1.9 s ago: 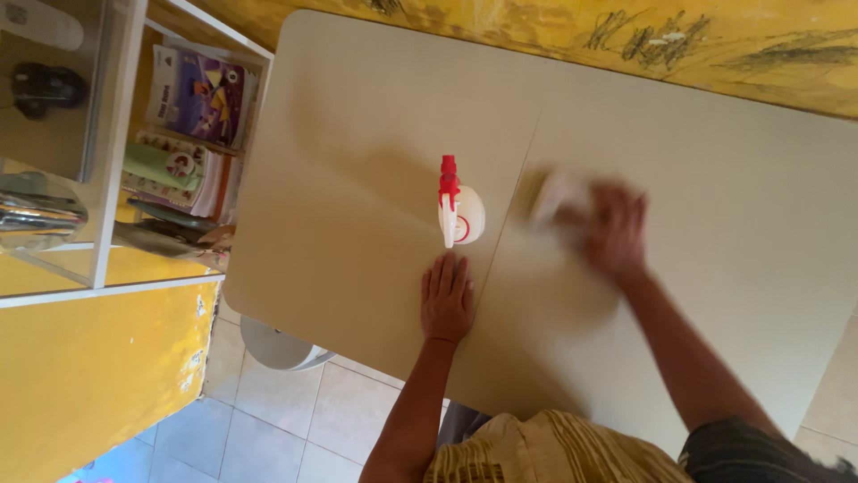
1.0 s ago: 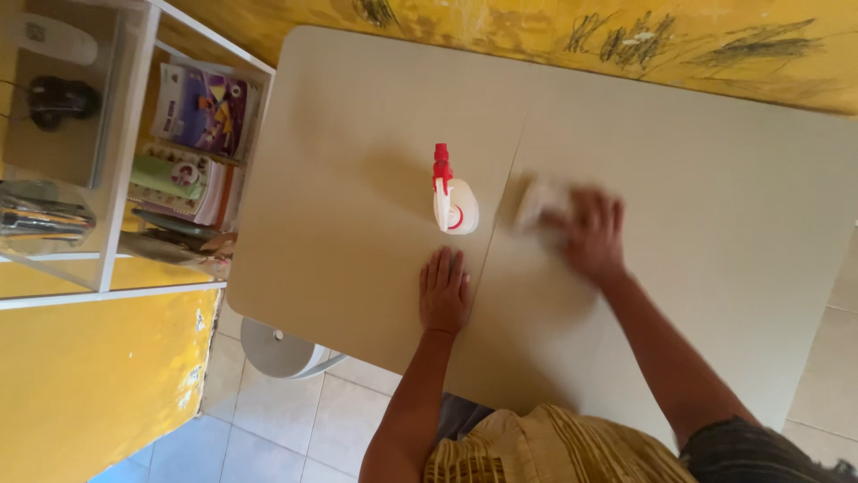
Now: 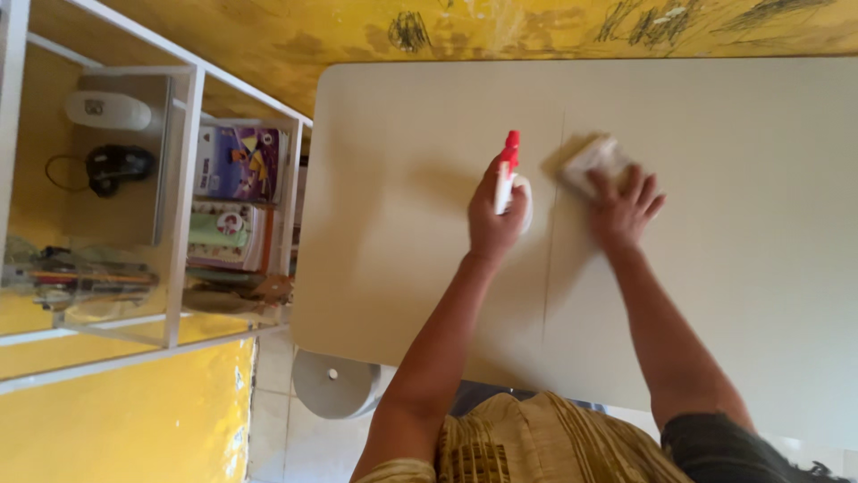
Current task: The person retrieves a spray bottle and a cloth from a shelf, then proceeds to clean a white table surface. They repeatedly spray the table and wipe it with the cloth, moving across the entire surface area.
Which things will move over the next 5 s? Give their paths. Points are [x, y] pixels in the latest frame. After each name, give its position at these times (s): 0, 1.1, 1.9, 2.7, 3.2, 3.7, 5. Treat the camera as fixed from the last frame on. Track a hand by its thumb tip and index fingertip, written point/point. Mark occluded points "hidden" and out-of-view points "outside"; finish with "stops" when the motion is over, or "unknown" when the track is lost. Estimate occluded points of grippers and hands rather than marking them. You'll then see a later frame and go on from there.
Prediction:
white spray bottle with red nozzle: [511, 188] [345, 226] [318, 183] stops
folded white cloth: [599, 168] [476, 283] [478, 266] [531, 121] [477, 152] [491, 209] [484, 185]
left hand: [522, 185]/[506, 155] [347, 196]/[335, 177] [356, 221]/[307, 200] [434, 219]/[424, 196] [428, 218]/[420, 196] [422, 220]/[415, 197] [411, 254]/[400, 233]
right hand: [592, 203]/[592, 175] [491, 314]/[468, 290] [495, 298]/[474, 275] [538, 153]/[527, 128] [488, 182]/[474, 164] [514, 235]/[490, 212] [497, 212]/[481, 194]

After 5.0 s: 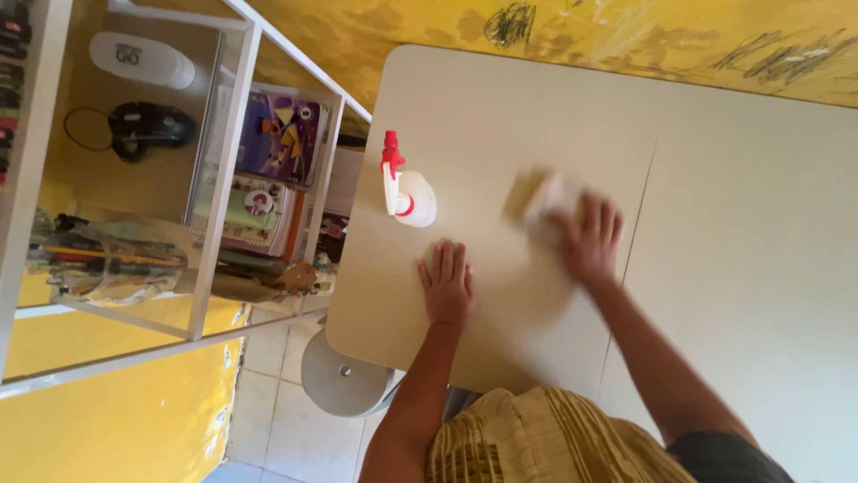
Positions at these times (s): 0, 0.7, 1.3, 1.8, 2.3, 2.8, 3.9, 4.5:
white spray bottle with red nozzle: [406, 190] [406, 190] [406, 190] [406, 190] [406, 190] [391, 176] [319, 246] [262, 229]
folded white cloth: [556, 204] [599, 155] [550, 246] [511, 314] [540, 157] [487, 256] [478, 80] [396, 124]
left hand: [469, 268]/[459, 245] [468, 270]/[459, 247] [467, 269]/[458, 245] [464, 266]/[455, 244] [427, 224]/[377, 211] [408, 174]/[389, 143] [329, 227]/[325, 205] [275, 220]/[257, 191]
right hand: [566, 234]/[552, 213] [593, 191]/[592, 166] [571, 275]/[549, 250] [530, 339]/[507, 321] [541, 193]/[536, 167] [502, 288]/[481, 260] [476, 105]/[472, 81] [418, 131]/[390, 116]

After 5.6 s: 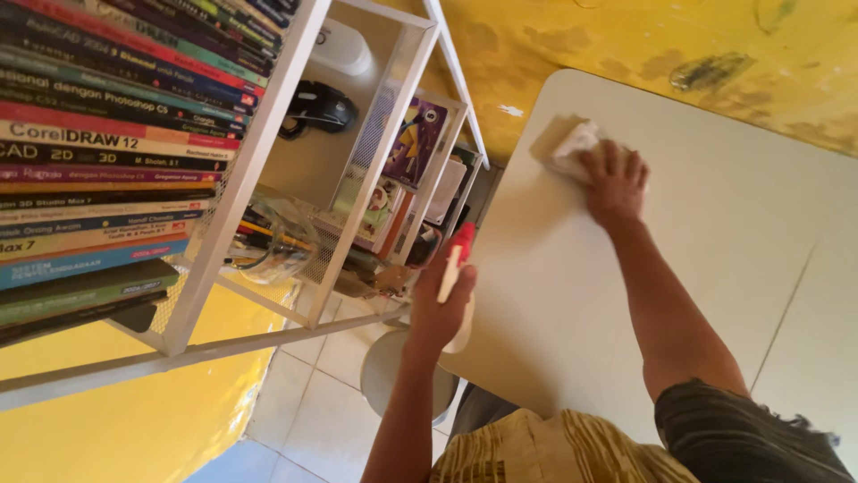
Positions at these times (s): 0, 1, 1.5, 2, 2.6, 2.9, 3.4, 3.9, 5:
white spray bottle with red nozzle: [456, 282] [517, 261] [486, 248] [467, 247] [497, 255] [524, 231] [576, 202] [562, 221] [562, 221]
folded white cloth: [583, 150] [589, 237] [585, 179] [515, 295] [586, 128] [558, 338] [651, 218] [666, 319] [601, 358]
left hand: [468, 269]/[460, 235] [537, 253]/[525, 235] [487, 236]/[475, 209] [466, 242]/[454, 214] [495, 250]/[483, 220] [528, 228]/[514, 195] [594, 204]/[578, 166] [534, 258]/[508, 222] [461, 302]/[452, 281]
right hand: [587, 184]/[578, 160] [589, 270]/[582, 246] [597, 205]/[582, 181] [519, 323]/[501, 303] [590, 159]/[576, 134] [574, 352]/[550, 335] [640, 246]/[646, 217] [664, 347]/[680, 310] [600, 395]/[593, 364]

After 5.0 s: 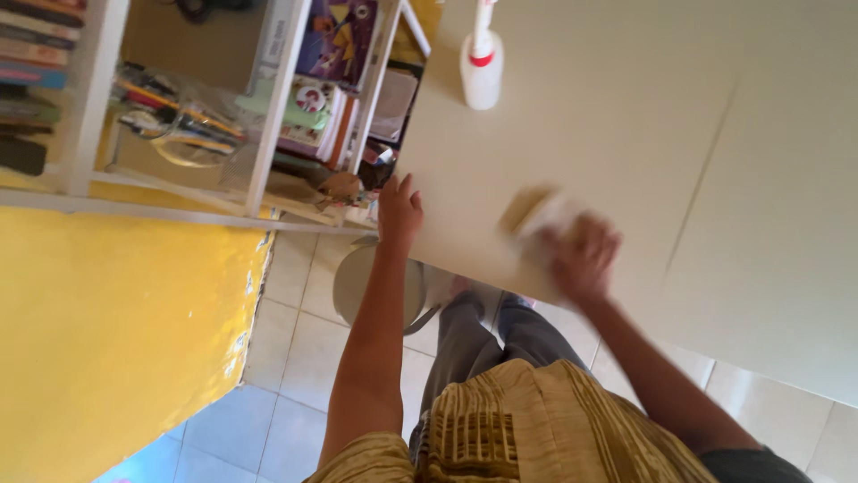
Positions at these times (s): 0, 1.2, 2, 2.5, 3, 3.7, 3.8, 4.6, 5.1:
folded white cloth: [554, 225] [529, 184] [560, 182] [623, 190] [593, 301] [637, 205] [620, 290] [634, 195] [642, 209]
left hand: [418, 193]/[407, 174] [469, 220]/[461, 190] [468, 217]/[461, 187] [470, 217]/[461, 187] [547, 187]/[539, 155] [579, 171]/[565, 141] stops
right hand: [557, 262]/[546, 231] [525, 222]/[521, 192] [557, 216]/[558, 187] [622, 227]/[620, 196] [602, 320]/[586, 296] [646, 244]/[636, 210] [641, 305]/[614, 279] [646, 220]/[626, 198] [625, 239]/[627, 198]

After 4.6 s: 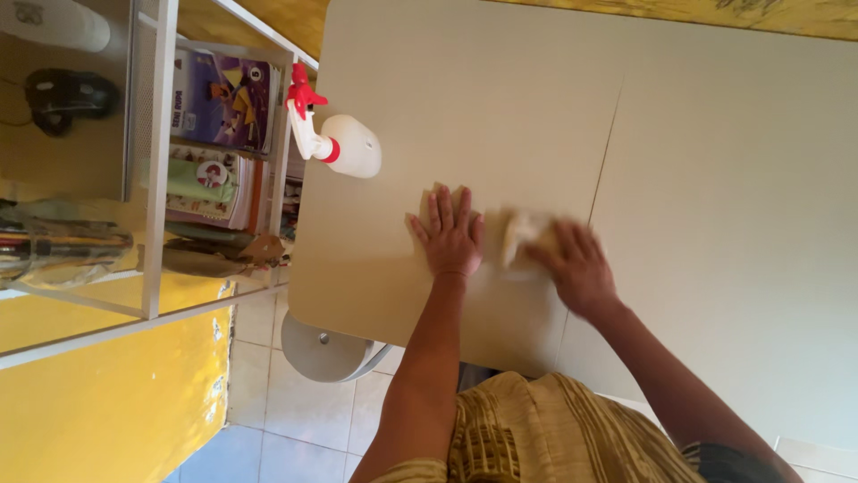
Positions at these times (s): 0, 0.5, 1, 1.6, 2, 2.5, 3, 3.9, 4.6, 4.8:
folded white cloth: [536, 241] [542, 258] [557, 94] [558, 170] [544, 188] [582, 143] [545, 306] [500, 298] [456, 299] [458, 191]
left hand: [480, 221]/[465, 192] [480, 220]/[466, 191] [480, 225]/[466, 196] [482, 221]/[468, 193] [480, 223]/[468, 195] [484, 224]/[471, 195] [484, 223]/[470, 194] [439, 229]/[424, 207] [400, 219]/[386, 195] [399, 219]/[385, 195]
right hand: [550, 266]/[528, 245] [529, 291]/[526, 249] [535, 130]/[547, 93] [536, 204]/[544, 166] [525, 220]/[530, 186] [562, 177]/[571, 140] [526, 333]/[519, 296] [490, 332]/[476, 299] [448, 328]/[433, 298] [447, 215]/[441, 189]

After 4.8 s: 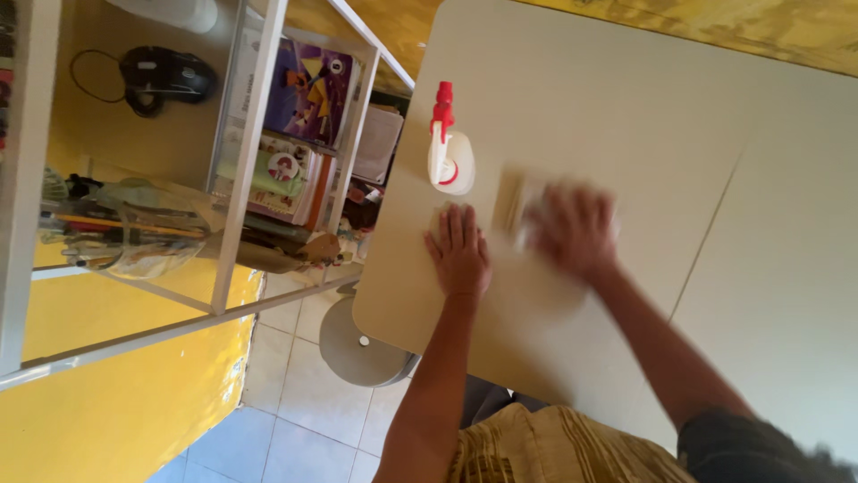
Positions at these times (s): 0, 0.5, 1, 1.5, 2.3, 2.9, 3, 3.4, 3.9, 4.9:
folded white cloth: [550, 215] [538, 272] [603, 116] [569, 327] [582, 343] [563, 243] [559, 329] [643, 125] [606, 367] [636, 155]
right hand: [534, 238]/[532, 210] [522, 300]/[518, 267] [576, 143]/[590, 108] [553, 355]/[540, 321] [570, 360]/[560, 326] [545, 272]/[545, 240] [543, 359]/[532, 328] [616, 154]/[632, 116] [588, 399]/[574, 365] [611, 183]/[625, 147]

